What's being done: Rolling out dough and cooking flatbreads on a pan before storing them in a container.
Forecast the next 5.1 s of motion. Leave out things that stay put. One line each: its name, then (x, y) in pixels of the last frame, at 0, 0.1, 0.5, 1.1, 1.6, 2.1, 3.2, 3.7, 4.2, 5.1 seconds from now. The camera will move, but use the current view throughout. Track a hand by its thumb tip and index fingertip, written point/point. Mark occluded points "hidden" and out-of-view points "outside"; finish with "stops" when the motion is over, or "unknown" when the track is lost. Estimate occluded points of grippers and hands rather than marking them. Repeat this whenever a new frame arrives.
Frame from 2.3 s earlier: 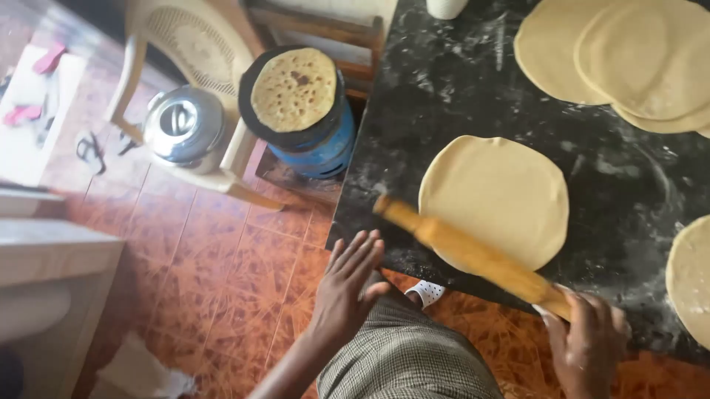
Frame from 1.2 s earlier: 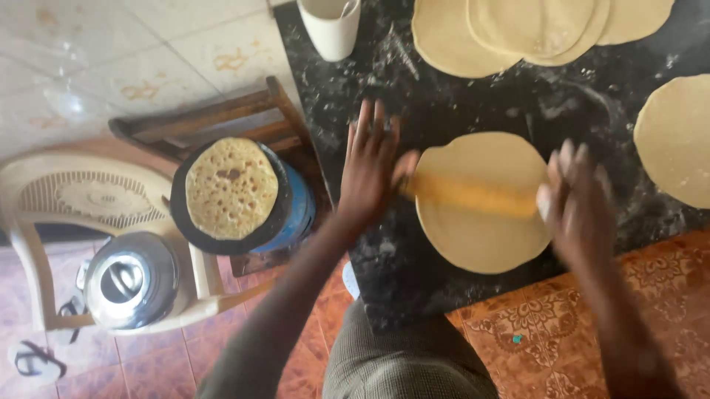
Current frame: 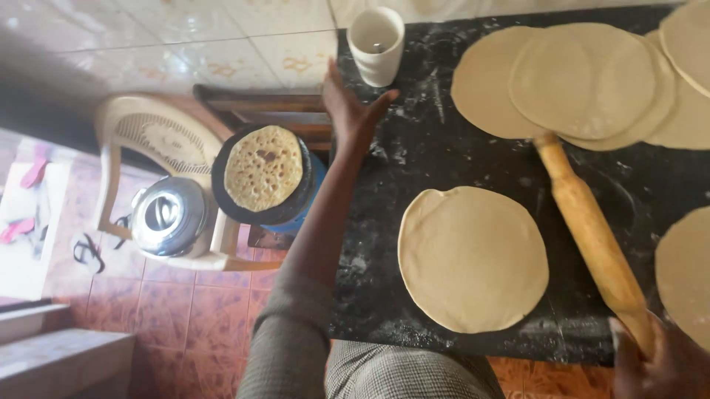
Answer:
wooden rolling pin: (597, 242) (610, 241) (598, 187) stops
browned cooked flatbread: (263, 167) (263, 167) (263, 167) (263, 167) (263, 167) (263, 167) (254, 160) (253, 169) (257, 173) (215, 159)
metal spoon: (377, 48) (377, 48) (377, 48) (375, 38) (340, 29) (280, 149) (246, 175) (293, 170) (308, 175) (279, 181)
round steel container lid: (167, 216) (167, 216) (167, 216) (167, 216) (167, 216) (167, 216) (167, 216) (167, 216) (166, 218) (180, 226)
left hand: (397, 92)/(328, 60) (398, 77)/(328, 47) (347, 208)/(343, 189) (122, 259)/(123, 252) (97, 237)/(97, 231) (99, 248)/(106, 243) (99, 259)/(101, 252) (126, 244)/(126, 239) (167, 212)/(154, 210) (179, 223)/(169, 229)
right hand: (615, 316)/(629, 317) (624, 321)/(639, 321) (499, 187)/(525, 153) (395, 17)/(398, 28) (381, 54)/(365, 48) (312, 153)/(307, 149) (271, 156)/(275, 166) (312, 164)/(313, 166) (321, 172)/(318, 172) (290, 168)/(286, 168)

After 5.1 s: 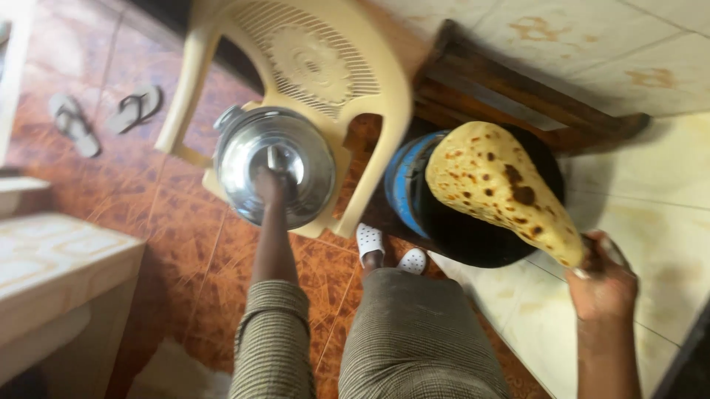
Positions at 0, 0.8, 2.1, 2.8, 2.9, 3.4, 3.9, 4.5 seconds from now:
browned cooked flatbread: (499, 188) (267, 169) (269, 166) hidden hidden hidden hidden hidden
metal spoon: (585, 257) (351, 173) (335, 150) (398, 235) (411, 237) (429, 256) outside outside
round steel container lid: (274, 166) (245, 364) (244, 289) (269, 168) (270, 167) (274, 159) (303, 156) (303, 156)
left hand: (282, 168)/(268, 171) (241, 368)/(248, 382) (246, 288)/(253, 294) (268, 152)/(260, 163) (264, 151)/(263, 162) (272, 146)/(274, 153) (434, 223)/(422, 208) outside
right hand: (602, 242)/(591, 237) (352, 174)/(345, 171) (347, 164)/(345, 157) (428, 260)/(420, 248) (439, 261)/(430, 250) (474, 291)/(457, 273) outside outside

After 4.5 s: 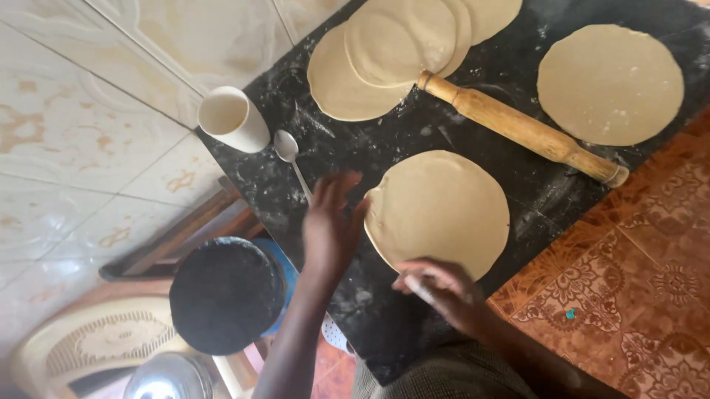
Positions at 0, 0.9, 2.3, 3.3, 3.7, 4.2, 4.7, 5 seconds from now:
flat dough round: (610, 84) (597, 94) (349, 217) (240, 276) (247, 277) (255, 281) (254, 278) (247, 276)
left hand: (366, 199)/(357, 179) (572, 51)/(561, 42) (231, 281)/(230, 261) (244, 298)/(213, 280) (250, 295)/(214, 276) (252, 300)/(213, 280) (244, 306)/(208, 288) (248, 304)/(223, 281)
right hand: (411, 281)/(396, 272) (630, 50)/(653, 33) (413, 180)/(448, 138) (239, 297)/(220, 282) (248, 299)/(235, 278) (206, 301)/(203, 281) (198, 294)/(200, 270) (179, 309)/(172, 289)

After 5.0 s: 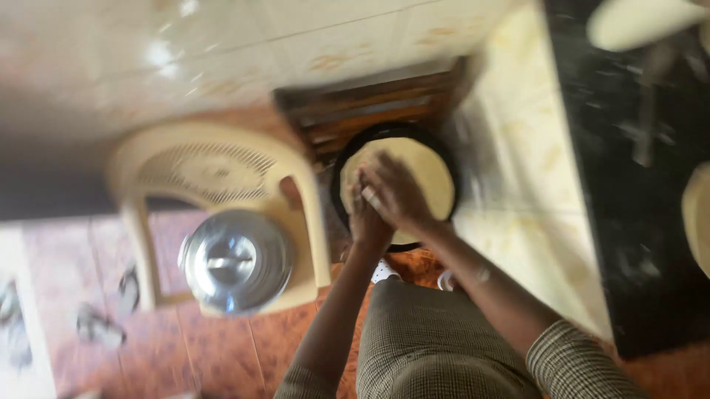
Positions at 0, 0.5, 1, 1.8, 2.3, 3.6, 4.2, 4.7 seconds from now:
flat dough round: (699, 219) (699, 219) (684, 222) (690, 235) outside outside stops
left hand: (400, 216)/(381, 180) (658, 205)/(677, 180) outside outside outside outside outside outside
right hand: (364, 191)/(363, 167) outside outside outside outside outside outside outside

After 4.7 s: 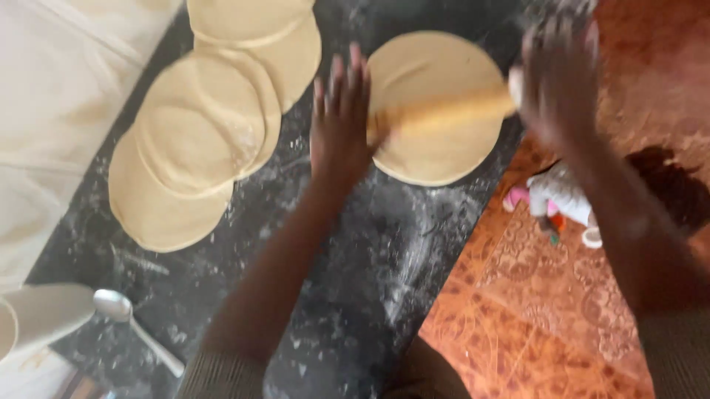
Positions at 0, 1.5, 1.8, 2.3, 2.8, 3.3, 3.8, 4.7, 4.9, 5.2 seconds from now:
wooden rolling pin: (444, 113) outside outside outside outside outside outside (493, 17) outside outside
flat dough round: (201, 124) (201, 124) (226, 98) (238, 110) (207, 130) (325, 169) (341, 237) (349, 233) stops
flat dough round: (158, 199) (158, 199) (158, 199) (158, 199) (158, 199) (158, 199) (158, 199) (158, 199) (158, 199) (197, 160)
left hand: (393, 126)/(364, 62) outside (190, 349)/(149, 319) (191, 91)/(160, 63) (181, 116)/(171, 76) (295, 207)/(302, 211) (304, 369)/(266, 320) (205, 381)/(195, 364) (187, 281)/(167, 262) (131, 148)/(123, 136)
right hand: (520, 65)/(535, 31) (210, 117)/(208, 94) (222, 77)/(233, 41) (231, 71)/(230, 56) (169, 93)/(175, 86) (333, 221)/(331, 213) (350, 329)/(342, 307) (526, 72)/(553, 50) (481, 60)/(476, 36) (378, 68)/(368, 41)

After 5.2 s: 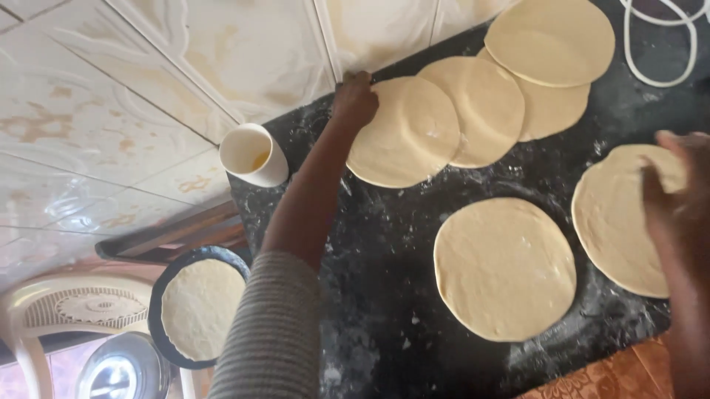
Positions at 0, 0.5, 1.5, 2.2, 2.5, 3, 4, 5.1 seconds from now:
flat dough round: (202, 308) (202, 308) (202, 308) (202, 308) (202, 308) (192, 311) (201, 296) (187, 304)
flat dough round: (401, 132) (407, 139) (378, 273) (374, 304) (376, 298) stops
left hand: (370, 94)/(370, 82) (406, 91)/(390, 69) (313, 301)/(330, 305) (359, 389)/(325, 335) outside (223, 322)/(188, 313) (221, 277)/(188, 268) (215, 292)/(184, 272)
right hand: (649, 163)/(662, 139) (435, 97)/(447, 74) (381, 346)/(385, 345) outside/(395, 344) (395, 391)/(397, 342) outside/(321, 354) outside/(343, 393) (336, 398)/(352, 381)

